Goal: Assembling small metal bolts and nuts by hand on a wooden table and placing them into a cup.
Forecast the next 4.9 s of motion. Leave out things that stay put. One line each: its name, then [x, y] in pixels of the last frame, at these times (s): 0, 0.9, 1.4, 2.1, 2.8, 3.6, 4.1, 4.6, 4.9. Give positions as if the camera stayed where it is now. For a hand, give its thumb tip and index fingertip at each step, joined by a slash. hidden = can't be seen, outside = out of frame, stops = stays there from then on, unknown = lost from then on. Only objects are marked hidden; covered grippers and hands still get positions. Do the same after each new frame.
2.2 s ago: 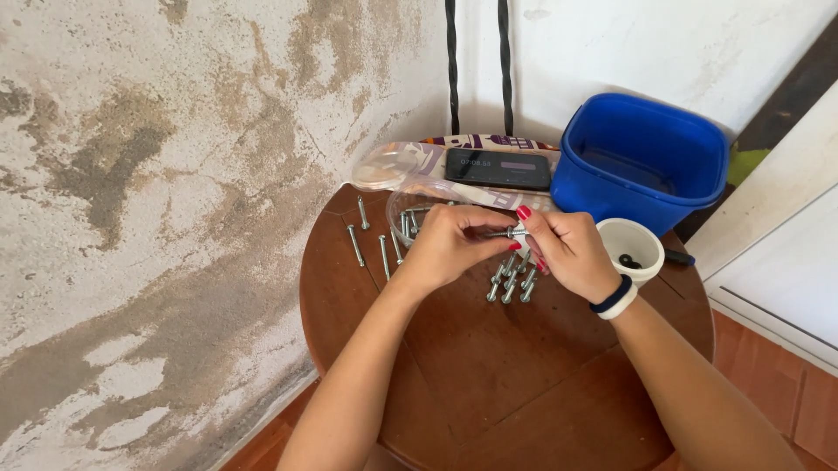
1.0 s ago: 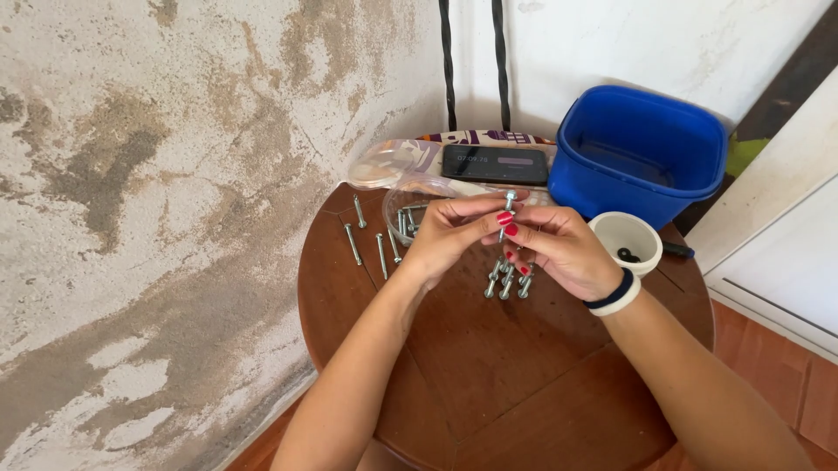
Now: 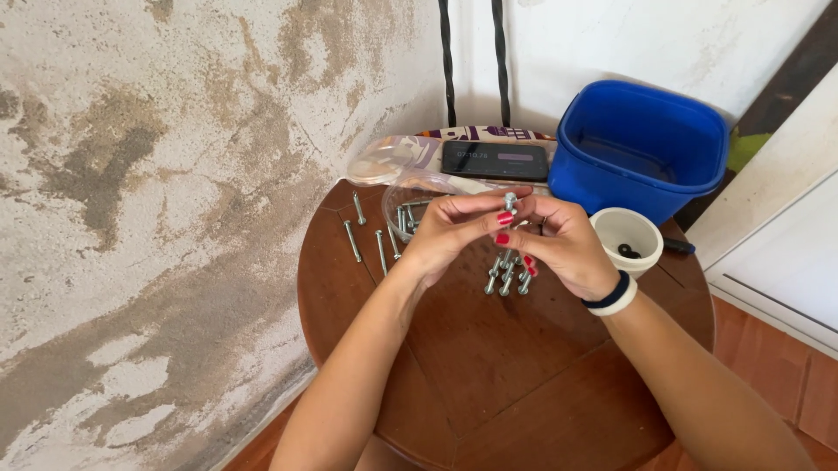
right hand: [497, 235]/[504, 226] [500, 221]/[485, 224] [497, 231]/[499, 218] [492, 234]/[494, 220] [498, 237]/[505, 228] stops

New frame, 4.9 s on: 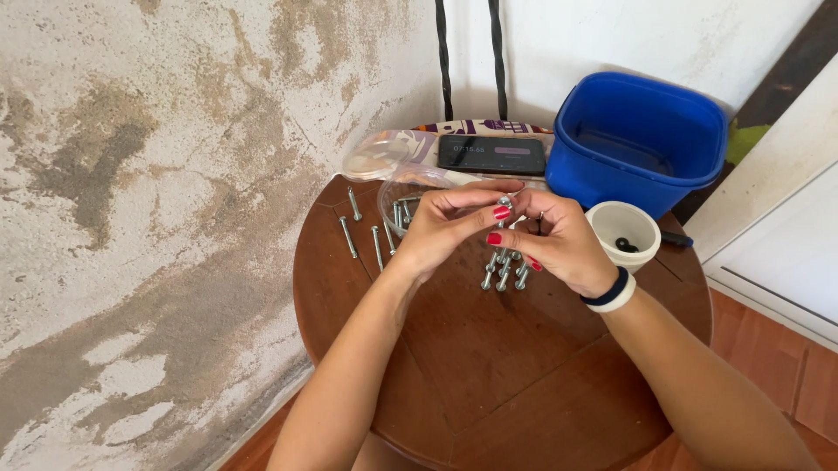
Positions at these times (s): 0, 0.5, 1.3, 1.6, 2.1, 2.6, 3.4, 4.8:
silver bolt with washer: [504, 209] [500, 207] [497, 207] [494, 205] [620, 127] hidden hidden hidden
left hand: [509, 212]/[512, 193] [508, 212]/[510, 190] [506, 212]/[504, 188] [504, 212]/[501, 187] [507, 238]/[508, 223] [501, 252]/[503, 240] [495, 252]/[496, 247] [490, 255]/[500, 249]
right hand: [494, 232]/[498, 218] [495, 222]/[495, 215] [492, 228]/[492, 214] [492, 224]/[495, 211] [619, 137]/[624, 131] [641, 152]/[646, 147] [617, 241]/[601, 246] [606, 243]/[587, 236]

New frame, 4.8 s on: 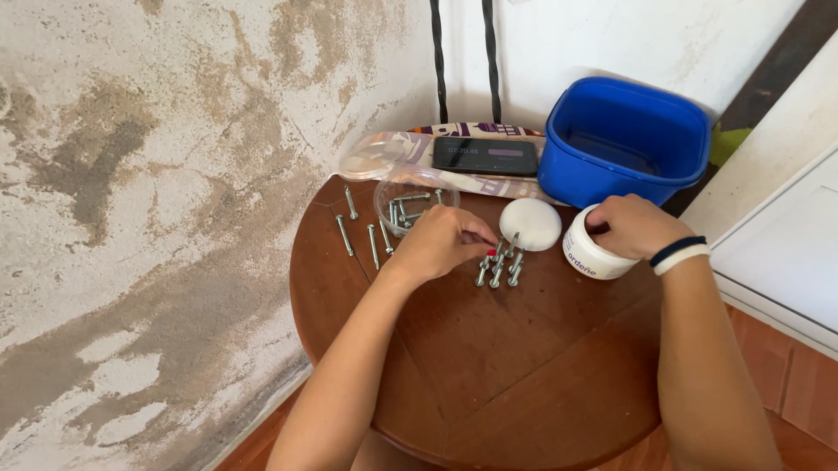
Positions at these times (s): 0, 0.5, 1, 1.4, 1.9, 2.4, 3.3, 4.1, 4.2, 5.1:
silver bolt: hidden [480, 212] [481, 217] [481, 221] [482, 212] [497, 193] [502, 186] [512, 191] [516, 194] [508, 194]
black rubber washer: hidden [578, 166] [511, 204] [500, 184] [488, 174] [476, 168] [479, 170] [493, 181] [498, 186] [492, 192]
left hand: [485, 251]/[495, 245] [474, 200]/[479, 203] [506, 210]/[517, 192] [508, 197]/[501, 172] [495, 187]/[485, 161] [483, 176]/[475, 161] [475, 176]/[476, 167] [496, 194]/[495, 173] [499, 198]/[496, 177] [503, 205]/[495, 178]
right hand: [598, 241]/[580, 234] [590, 165]/[582, 164] [521, 203]/[517, 195] [515, 204]/[503, 192] [495, 223]/[483, 214] [512, 203]/[508, 191] [518, 202]/[520, 188] [539, 189]/[522, 206] [543, 185]/[525, 212] [535, 191]/[526, 186]

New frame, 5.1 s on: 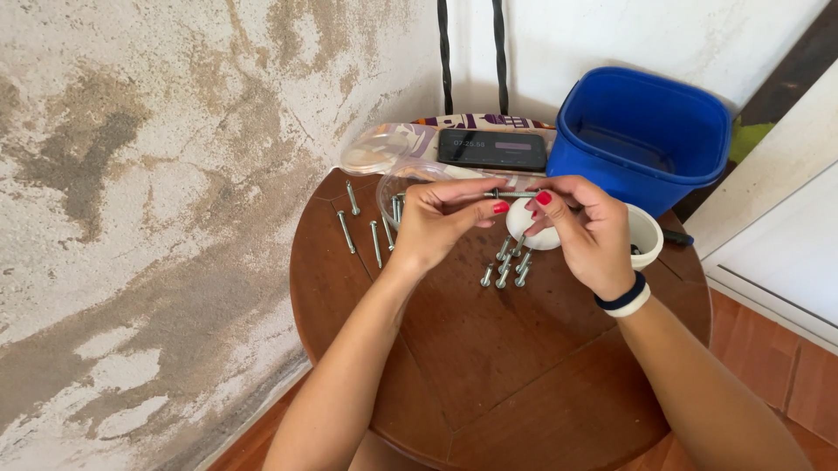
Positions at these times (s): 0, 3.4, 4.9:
silver bolt: [513, 195] [490, 176] [502, 191]
black rubber washer: [496, 192] [469, 176] [483, 186]
left hand: [508, 207]/[500, 177] [475, 180]/[471, 164] [484, 191]/[484, 178]
right hand: [542, 192]/[532, 186] outside [520, 194]/[519, 181]

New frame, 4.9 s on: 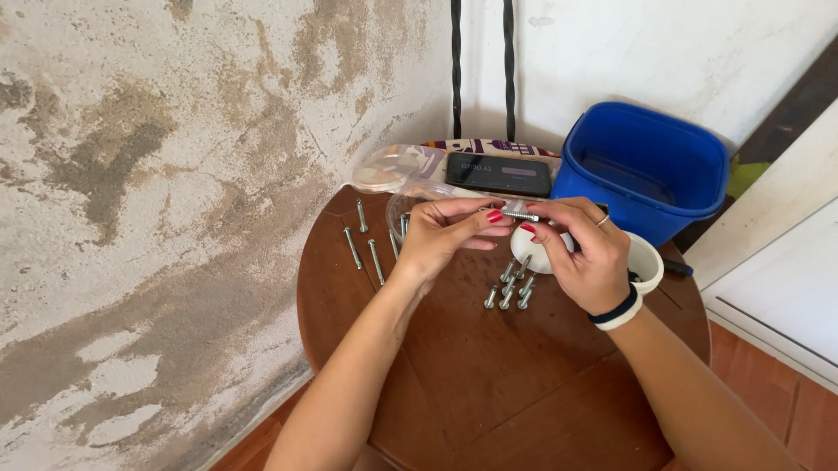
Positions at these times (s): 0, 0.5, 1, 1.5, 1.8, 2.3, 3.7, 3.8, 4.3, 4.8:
silver bolt: [516, 215] [521, 223] [514, 218] [511, 214] [509, 218] [509, 217] [514, 232] [516, 230] [506, 221] [512, 230]
black rubber washer: [498, 209] [506, 221] [500, 217] [497, 212] [500, 217] [499, 216] [507, 231] [508, 228] [498, 220] [509, 230]
left hand: [499, 214]/[498, 201] [514, 232]/[510, 210] [510, 230]/[506, 206] [505, 226]/[500, 203] [508, 231]/[505, 206] [508, 230]/[505, 206] [515, 242]/[515, 219] [515, 241]/[514, 217] [507, 234]/[504, 210] [516, 241]/[516, 216]
right hand: [533, 218]/[533, 206] [550, 208]/[539, 245] [537, 218]/[532, 217] [525, 225]/[530, 201] [535, 220]/[530, 216] [527, 226]/[534, 201] [537, 218]/[537, 256] [541, 214]/[534, 254] [527, 229]/[529, 215] [537, 208]/[530, 254]

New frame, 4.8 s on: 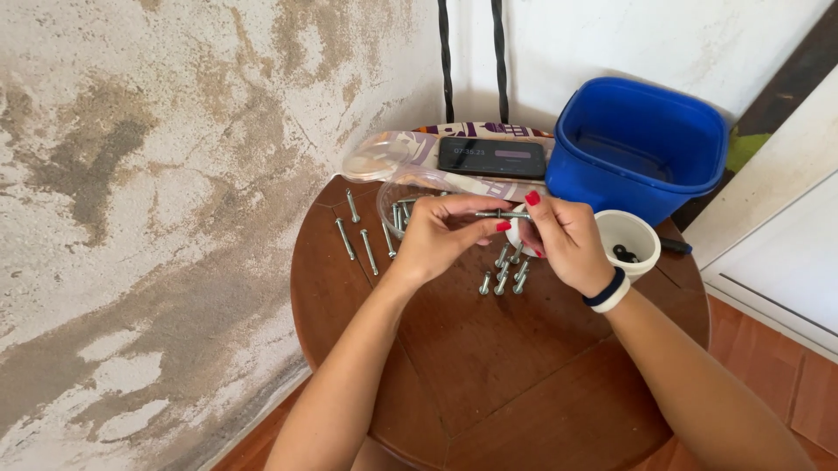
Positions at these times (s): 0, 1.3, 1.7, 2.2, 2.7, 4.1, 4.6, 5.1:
silver bolt: [503, 213] [491, 211] [506, 220] [500, 196] [504, 204] [512, 217] stops
right hand: [527, 190]/[522, 237] [518, 213]/[515, 202] [527, 194]/[536, 249] [526, 200]/[514, 207] [506, 221]/[488, 216] [502, 241]/[505, 235] [514, 232]/[498, 234] [498, 241]/[496, 229]

